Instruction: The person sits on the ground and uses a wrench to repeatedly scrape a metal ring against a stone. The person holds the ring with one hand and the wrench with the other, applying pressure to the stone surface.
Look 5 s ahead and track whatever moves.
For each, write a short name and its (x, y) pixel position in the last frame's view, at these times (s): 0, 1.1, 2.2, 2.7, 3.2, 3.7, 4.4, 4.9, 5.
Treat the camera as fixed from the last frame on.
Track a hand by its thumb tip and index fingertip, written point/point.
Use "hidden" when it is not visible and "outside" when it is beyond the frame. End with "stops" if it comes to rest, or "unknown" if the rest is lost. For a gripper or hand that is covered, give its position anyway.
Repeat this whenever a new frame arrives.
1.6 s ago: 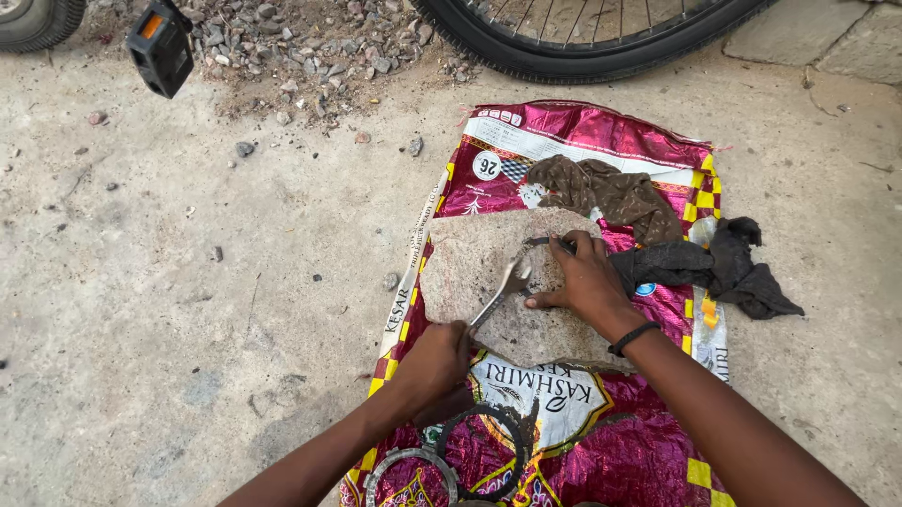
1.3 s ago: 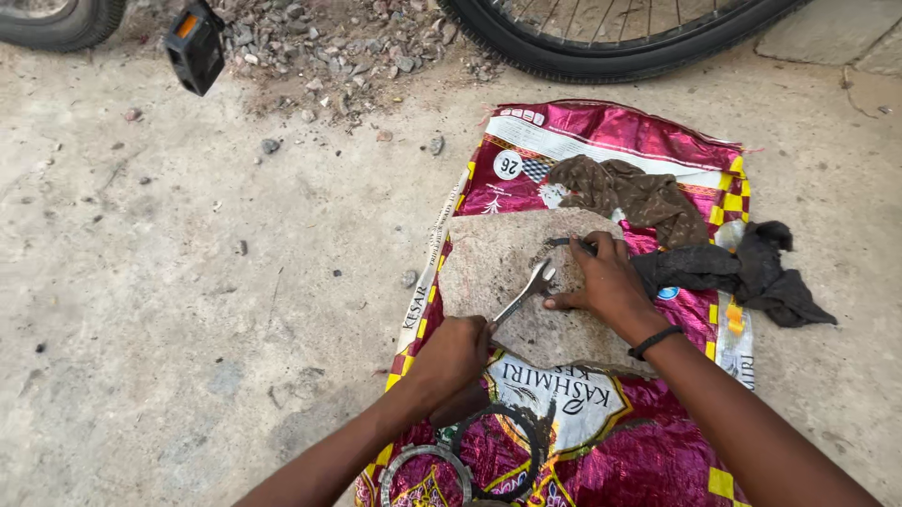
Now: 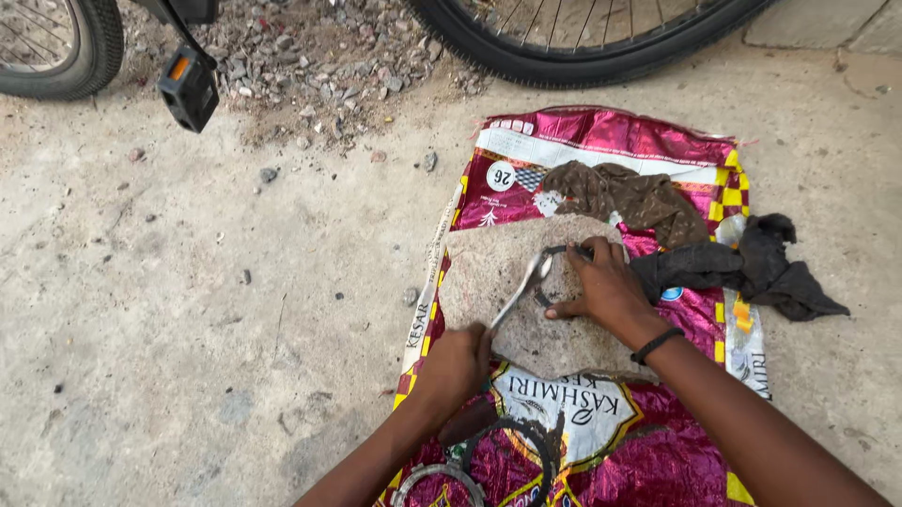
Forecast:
silver open-ended wrench: (507, 307) (480, 294) (498, 295) (486, 289) (508, 302) (478, 297) (502, 320) (502, 315) (498, 312)
dark metal ring: (562, 279) (561, 278) (565, 280) (561, 276) (562, 280) (566, 283) (568, 303) stops
left hand: (496, 330)/(487, 346) (475, 313)/(475, 339) (484, 321)/(470, 332) (476, 318)/(464, 331) (493, 328)/(473, 338) (480, 313)/(469, 332) (493, 342)/(485, 355) (481, 349)/(475, 343) (484, 341)/(474, 349)
right hand: (553, 321)/(574, 246) (551, 323)/(572, 251) (552, 325)/(575, 250) (547, 318)/(578, 248) (545, 320)/(581, 255) (541, 308)/(598, 266) (545, 336)/(564, 269) (541, 334)/(565, 272) (544, 337)/(567, 275)

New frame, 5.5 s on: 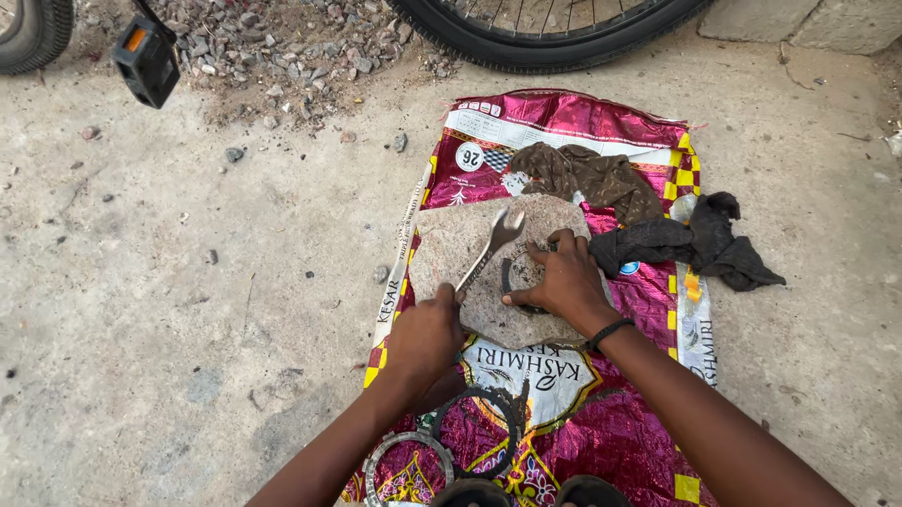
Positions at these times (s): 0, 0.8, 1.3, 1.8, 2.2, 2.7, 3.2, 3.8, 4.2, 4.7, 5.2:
silver open-ended wrench: (472, 273) (472, 266) (472, 268) (468, 280) (464, 250) (465, 271) (468, 280) (468, 287) (471, 268) (472, 279) (469, 277)
left hand: (460, 301)/(449, 305) (458, 291)/(443, 299) (455, 290)/(443, 290) (455, 296)/(434, 300) (454, 272)/(436, 279) (456, 284)/(435, 289) (460, 290)/(442, 295) (458, 301)/(439, 307) (462, 285)/(441, 289) (459, 289)/(443, 287) (453, 291)/(444, 282)
right hand: (509, 308)/(535, 253) (510, 311)/(536, 253) (511, 309)/(537, 254) (508, 310)/(532, 254) (511, 309)/(533, 252) (514, 311)/(536, 254) (514, 320)/(537, 243) (527, 319)/(535, 246) stops

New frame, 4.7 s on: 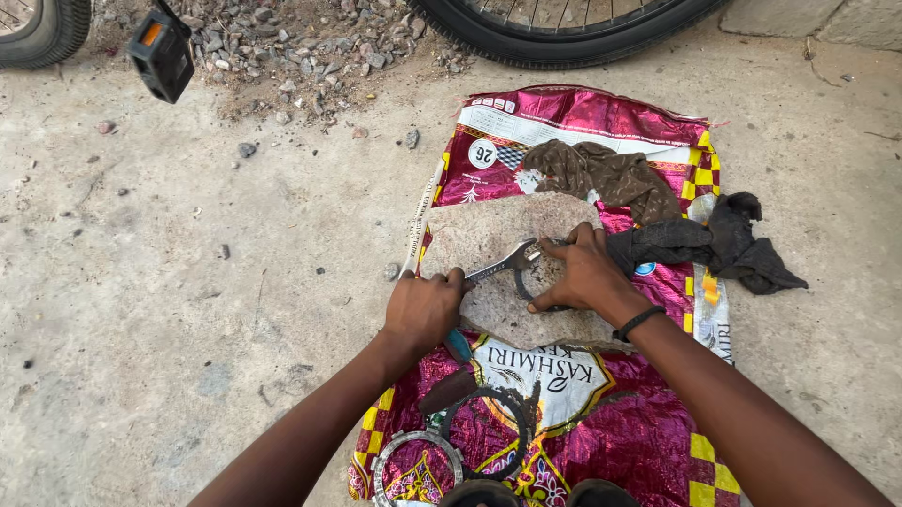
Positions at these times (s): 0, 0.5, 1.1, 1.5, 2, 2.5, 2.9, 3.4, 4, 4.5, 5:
silver open-ended wrench: (479, 275) (476, 272) (471, 284) (466, 253) (472, 268) (477, 277) (480, 280) (485, 280) (465, 251) (479, 277) (486, 281)
left hand: (465, 284)/(450, 283) (460, 286)/(450, 277) (461, 297)/(446, 294) (453, 271)/(438, 276) (460, 286)/(435, 291) (472, 295)/(452, 304) (473, 299)/(463, 301) (464, 306)/(454, 295) (453, 275)/(438, 280) (452, 301)/(445, 295) (459, 300)/(454, 295)

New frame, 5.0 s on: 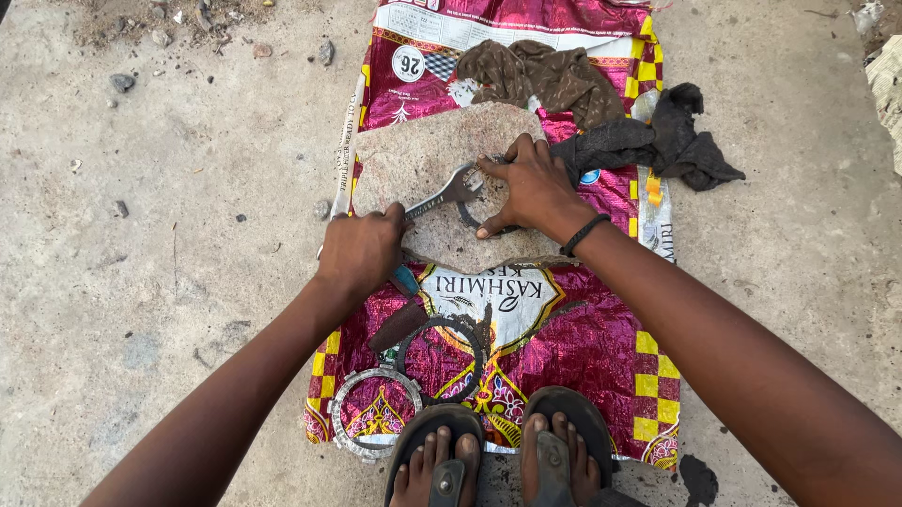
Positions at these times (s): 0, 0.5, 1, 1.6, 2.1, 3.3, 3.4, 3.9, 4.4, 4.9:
silver open-ended wrench: (424, 207) (414, 203) (417, 214) (411, 199) (417, 213) (404, 173) (410, 204) (419, 200) (409, 211) (399, 192)
left hand: (398, 231)/(391, 227) (395, 239)/(386, 223) (391, 236)/(384, 233) (396, 227)/(381, 223) (386, 237)/(384, 232) (394, 194)/(379, 203) (401, 223)/(386, 217) (400, 219)/(386, 214) (403, 228)/(380, 231) (394, 213)/(373, 225)

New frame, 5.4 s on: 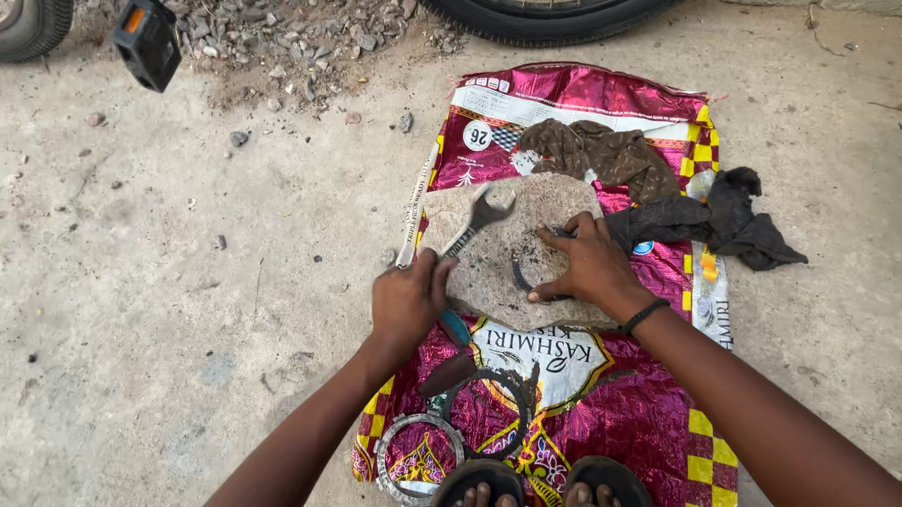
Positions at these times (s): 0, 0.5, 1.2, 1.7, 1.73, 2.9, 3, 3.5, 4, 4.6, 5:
silver open-ended wrench: (457, 246) (455, 242) (475, 276) (476, 279) (477, 274) (462, 240) (471, 281) (461, 261) (464, 287) (460, 276) (463, 279)
left hand: (449, 266)/(430, 280) (448, 263)/(429, 277) (451, 294)/(444, 288) (460, 284)/(449, 281) (461, 275)/(447, 275) (456, 262)/(436, 269) (461, 288)/(444, 280) (468, 294)/(466, 293) (461, 313)/(461, 335) (436, 303)/(430, 302) (436, 302)/(430, 303)

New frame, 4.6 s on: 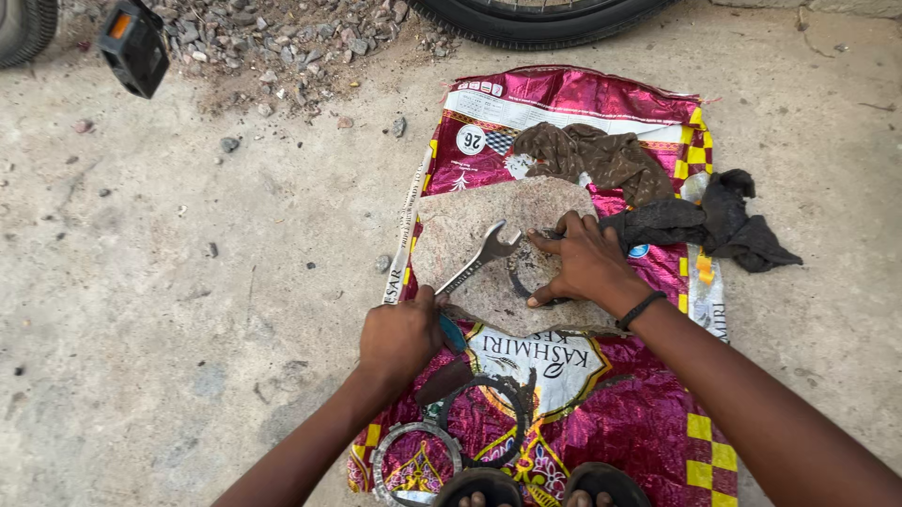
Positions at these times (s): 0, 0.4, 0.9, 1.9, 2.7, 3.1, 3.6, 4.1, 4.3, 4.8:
silver open-ended wrench: (455, 282) (459, 285) (471, 289) (465, 295) (465, 288) (466, 265) (464, 268) (468, 291) stops
left hand: (432, 309)/(425, 308) (432, 308)/(425, 309) (456, 304)/(436, 311) (455, 307)/(434, 310) (458, 299)/(436, 303) (455, 286)/(436, 296) (456, 297)/(434, 304) (449, 305)/(439, 303) (465, 298)/(441, 300) (446, 303)/(436, 306)

